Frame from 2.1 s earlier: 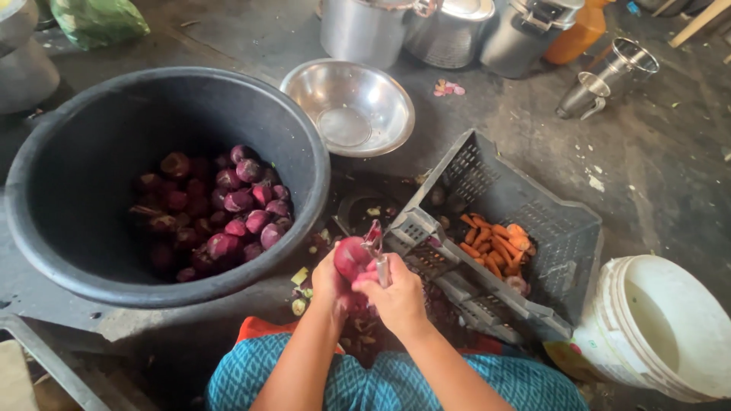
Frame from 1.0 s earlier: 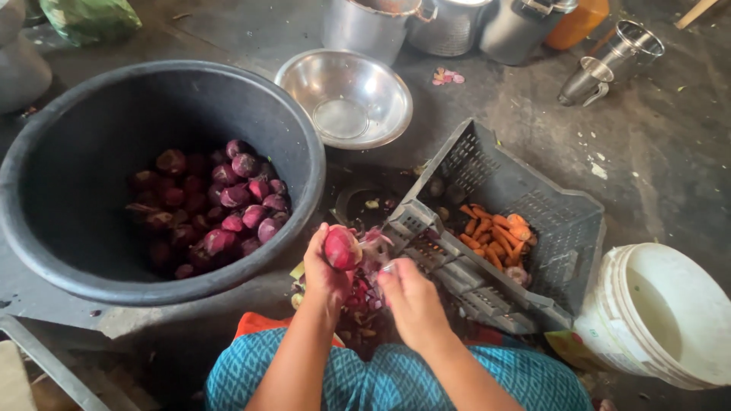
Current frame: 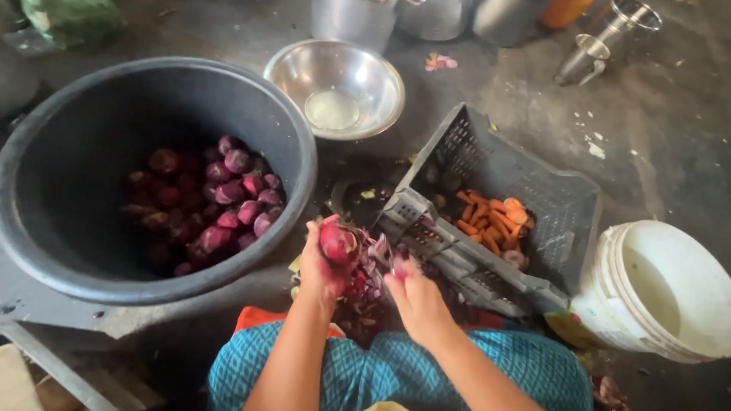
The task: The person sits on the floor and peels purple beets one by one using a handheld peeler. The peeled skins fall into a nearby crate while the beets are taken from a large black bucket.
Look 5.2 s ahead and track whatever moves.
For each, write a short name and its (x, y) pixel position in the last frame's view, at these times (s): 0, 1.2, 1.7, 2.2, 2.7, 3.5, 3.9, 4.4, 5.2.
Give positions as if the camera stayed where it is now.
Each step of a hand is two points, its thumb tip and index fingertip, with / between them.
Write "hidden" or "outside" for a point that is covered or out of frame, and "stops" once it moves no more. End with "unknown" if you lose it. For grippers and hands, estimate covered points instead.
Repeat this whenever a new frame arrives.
metal handheld peeler: (391, 256) (481, 218) (420, 206) (433, 217) (442, 239) (339, 236) (342, 270) (342, 241) (360, 239)
large purple beet: (335, 242) (194, 198) (261, 162) stops
small purple beet: hidden hidden hidden hidden (420, 252) (328, 235) (330, 238) (330, 238) (344, 236)
left hand: (309, 226)/(334, 224) (205, 206)/(212, 185) (308, 224)/(308, 213) (331, 234)/(332, 224) (403, 253)/(408, 233) (317, 223)/(323, 223) (314, 225)/(324, 225) (302, 220)/(324, 227) (318, 214)/(344, 220)
right hand: (390, 279)/(394, 274) (486, 244)/(495, 240) (419, 231)/(423, 212) (421, 229)/(422, 213) (419, 269)/(424, 242) (341, 252)/(349, 256) (344, 287)/(350, 284) (346, 254)/(350, 266) (362, 257)/(370, 262)

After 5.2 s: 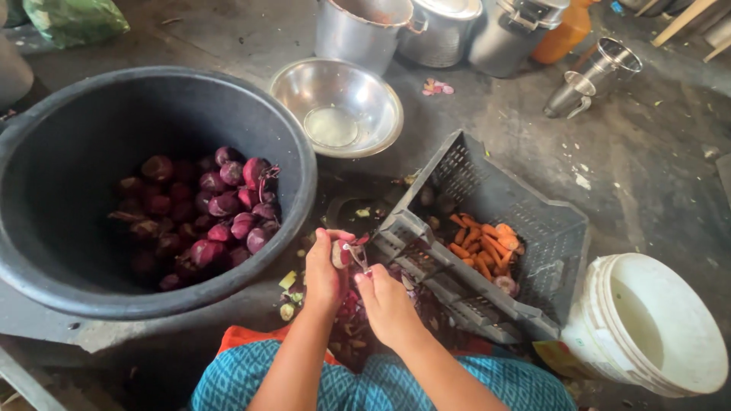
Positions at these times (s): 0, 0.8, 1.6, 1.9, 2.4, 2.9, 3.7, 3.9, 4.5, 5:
metal handheld peeler: (359, 258) (359, 282) (360, 283) (378, 269) (351, 278) (360, 278) (349, 275) (357, 280) (343, 256) (330, 272)
small purple beet: (342, 253) (337, 258) (349, 255) (347, 257) (333, 259) (338, 254) (329, 258) (330, 252) (335, 251) (318, 255)
left hand: (316, 230)/(342, 238) (301, 241)/(334, 244) (332, 237)/(351, 238) (324, 236)/(355, 241) (297, 243)/(337, 251) (321, 233)/(339, 237) (316, 235)/(328, 242) (310, 232)/(325, 237) (316, 232)/(334, 241) (305, 234)/(315, 247)
right hand: (360, 276)/(367, 282) (362, 300)/(366, 306) (364, 301)/(367, 303) (380, 287)/(385, 290) (350, 296)/(358, 298) (362, 300)/(369, 303) (348, 298)/(357, 295) (356, 299)/(365, 299) (344, 275)/(354, 281) (330, 290)/(342, 288)

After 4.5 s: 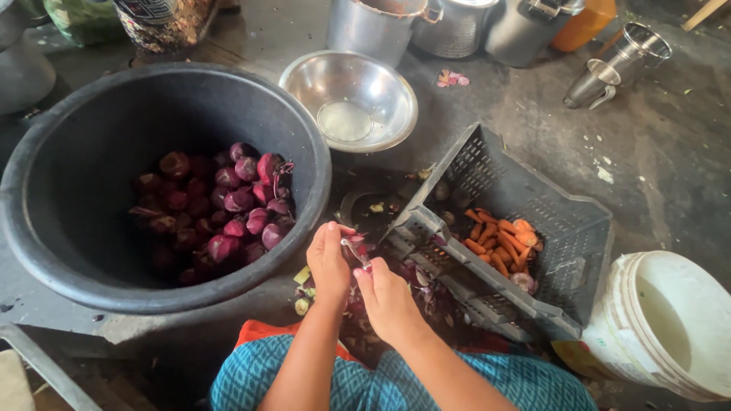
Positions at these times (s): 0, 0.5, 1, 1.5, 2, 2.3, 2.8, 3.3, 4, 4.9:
metal handheld peeler: (358, 252) (344, 267) (379, 267) (351, 262) (372, 267) (383, 248) (361, 253) (362, 273) (377, 270) (354, 287)
small purple beet: (348, 247) (332, 251) (336, 248) (341, 252) (335, 246) (356, 245) (348, 251) (340, 247) (340, 240) (344, 252)
left hand: (330, 228)/(348, 236) (319, 229)/(329, 242) (322, 227)/(332, 234) (302, 229)/(338, 243) (308, 229)/(335, 229) (346, 226)/(360, 227) (333, 233)/(345, 237) (329, 226)/(341, 231) (322, 223)/(341, 222) (327, 229)/(336, 235)
right hand: (358, 271)/(368, 277) (345, 286)/(356, 284) (378, 288)/(385, 291) (354, 283)/(365, 283) (378, 290)/(385, 287) (384, 270)/(389, 274) (360, 272)/(369, 279) (364, 295)/(371, 295) (380, 289)/(384, 293) (353, 306)/(360, 300)

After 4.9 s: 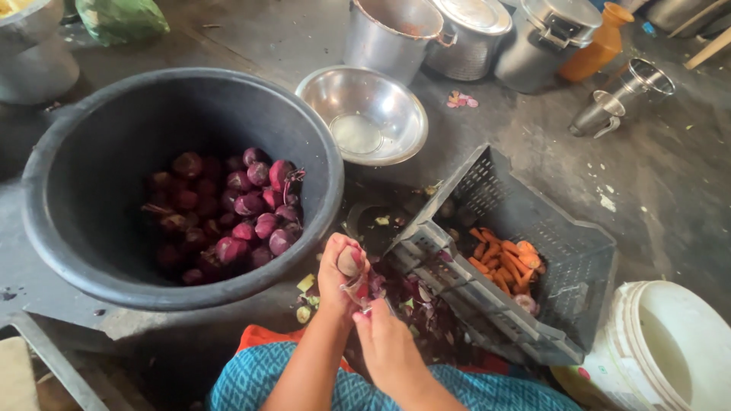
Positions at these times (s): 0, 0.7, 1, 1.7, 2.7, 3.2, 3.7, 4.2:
metal handheld peeler: (360, 296) (397, 281) (405, 281) (409, 266) (351, 281) (379, 278) (355, 267) (376, 286)
small purple beet: (351, 260) (377, 266) (374, 263) (366, 258) (341, 268) (348, 259) (346, 263) (348, 254)
left hand: (335, 237)/(344, 244) (389, 264)/(390, 247) (387, 260)/(381, 257) (360, 244)/(380, 234) (323, 246)/(335, 251) (323, 235)/(352, 244) (334, 243)/(341, 250) (325, 234)/(351, 240)
right hand: (359, 315)/(365, 309) (392, 302)/(404, 289) (400, 304)/(412, 289) (409, 289)/(402, 288) (348, 301)/(357, 302) (382, 299)/(382, 314) (356, 288)/(360, 293) (380, 309)/(385, 312)

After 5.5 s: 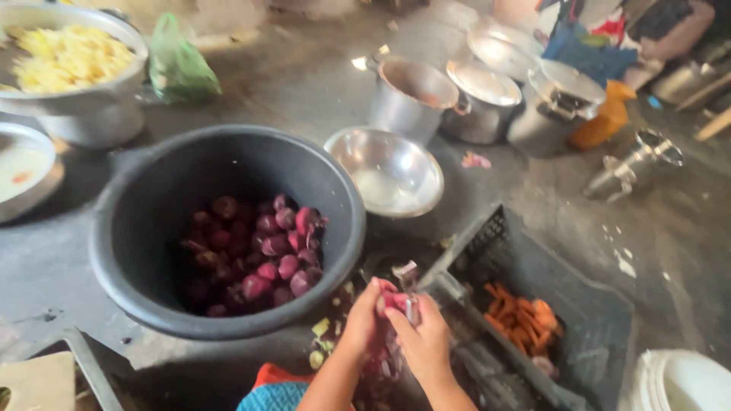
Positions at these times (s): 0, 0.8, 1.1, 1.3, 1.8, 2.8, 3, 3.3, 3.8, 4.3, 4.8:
metal handheld peeler: (409, 292) (433, 322) (439, 321) (438, 320) (413, 300) (373, 334) (393, 319) (392, 304) (379, 331) (381, 303) (381, 302)
small purple beet: (392, 303) (405, 305) (418, 308) (415, 318) (384, 298) (366, 297) (370, 293) (372, 300) (365, 293) (372, 299) (368, 299)
left hand: (375, 280)/(393, 289) (409, 320)/(397, 274) (422, 330)/(415, 287) (389, 301)/(411, 282) (372, 284)/(385, 281) (337, 277)/(365, 282) (349, 270)/(369, 275) (358, 274)/(370, 285) (339, 273)/(369, 276) (351, 276)/(374, 277) (352, 281)/(374, 292)
right hand: (389, 310)/(396, 303) (419, 324)/(414, 318) (431, 326)/(422, 305) (419, 333)/(417, 304) (416, 319)/(412, 319) (375, 355)/(378, 354) (394, 338)/(394, 346) (395, 321)/(396, 329) (384, 347)/(390, 350) (381, 319)/(391, 322) (383, 320)/(391, 325)

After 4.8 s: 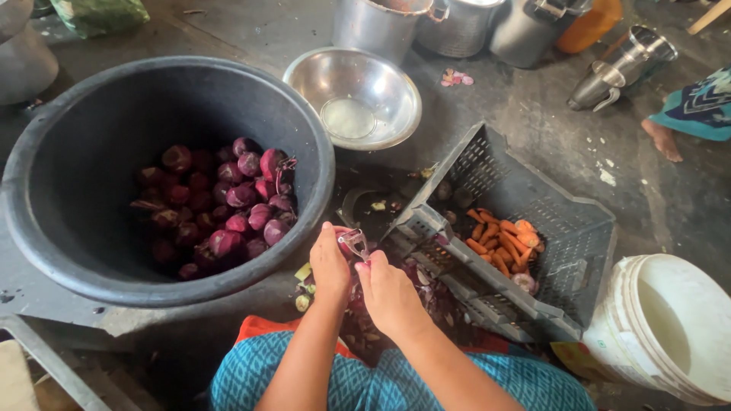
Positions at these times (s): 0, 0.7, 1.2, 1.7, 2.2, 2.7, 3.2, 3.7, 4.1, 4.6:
metal handheld peeler: (358, 247) (393, 290) (467, 201) (439, 195) (508, 235) (451, 297) (383, 244) (388, 274) (370, 235) (362, 274)
small purple beet: (345, 243) (303, 229) hidden hidden hidden hidden hidden hidden hidden hidden
oblong brownish-purple beet: hidden hidden hidden hidden (486, 238) (383, 267) (372, 243) (356, 237) (354, 234) (349, 238)
left hand: (325, 227)/(351, 235) (261, 215)/(302, 215) (311, 232)/(282, 210) (283, 270)/(289, 258) (391, 249)/(396, 229) (369, 238)/(386, 242) (356, 218)/(373, 226) (330, 213)/(355, 217) (326, 214)/(355, 217) (328, 217)/(345, 220)
right hand: (360, 265)/(369, 268) (397, 308)/(411, 299) (474, 216)/(474, 209) (438, 205)/(444, 198) (485, 257)/(497, 231) (433, 294)/(428, 281) (385, 261)/(391, 265) (390, 294)/(389, 301) (373, 254)/(374, 265) (365, 294)/(369, 295)

